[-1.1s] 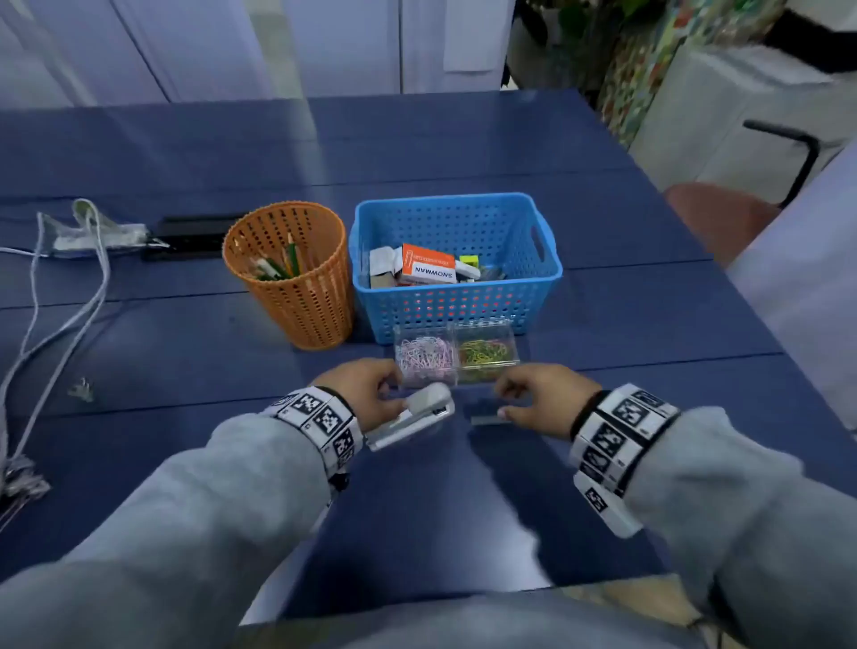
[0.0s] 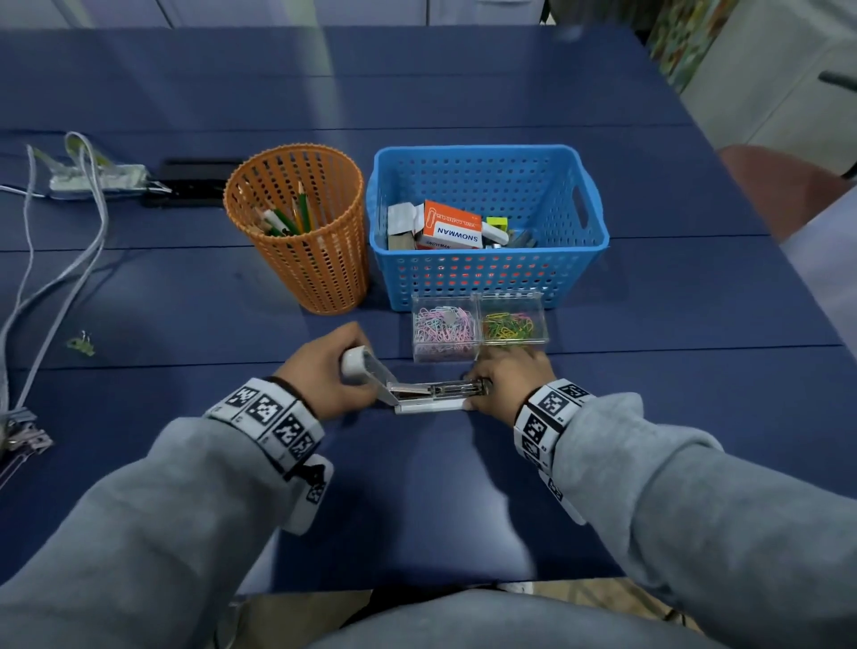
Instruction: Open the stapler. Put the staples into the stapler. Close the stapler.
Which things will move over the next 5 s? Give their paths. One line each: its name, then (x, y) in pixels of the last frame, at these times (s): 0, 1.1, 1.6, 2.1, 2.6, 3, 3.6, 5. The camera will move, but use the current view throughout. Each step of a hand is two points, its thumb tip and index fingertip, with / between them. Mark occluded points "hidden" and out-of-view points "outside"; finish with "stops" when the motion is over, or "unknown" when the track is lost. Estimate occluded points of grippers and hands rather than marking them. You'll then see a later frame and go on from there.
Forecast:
white stapler: (418, 393) (429, 394) (431, 394) (429, 395) (429, 395) (428, 395) (423, 395) (461, 391)
silver strip of staples: (513, 402) (513, 402) (536, 395) (507, 375) (488, 377) (475, 376) (447, 385) hidden
left hand: (378, 390)/(367, 365) (409, 399)/(425, 374) (408, 400)/(424, 375) (408, 399)/(422, 374) (408, 400)/(424, 374) (408, 398)/(424, 373) (407, 404)/(421, 372) (448, 400)/(455, 376)
right hand: (460, 404)/(462, 377) (528, 416)/(532, 383) (541, 404)/(543, 397) (505, 388)/(510, 373) (488, 388)/(487, 378) (479, 385)/(472, 373) (453, 389)/(448, 376) (468, 410)/(475, 383)

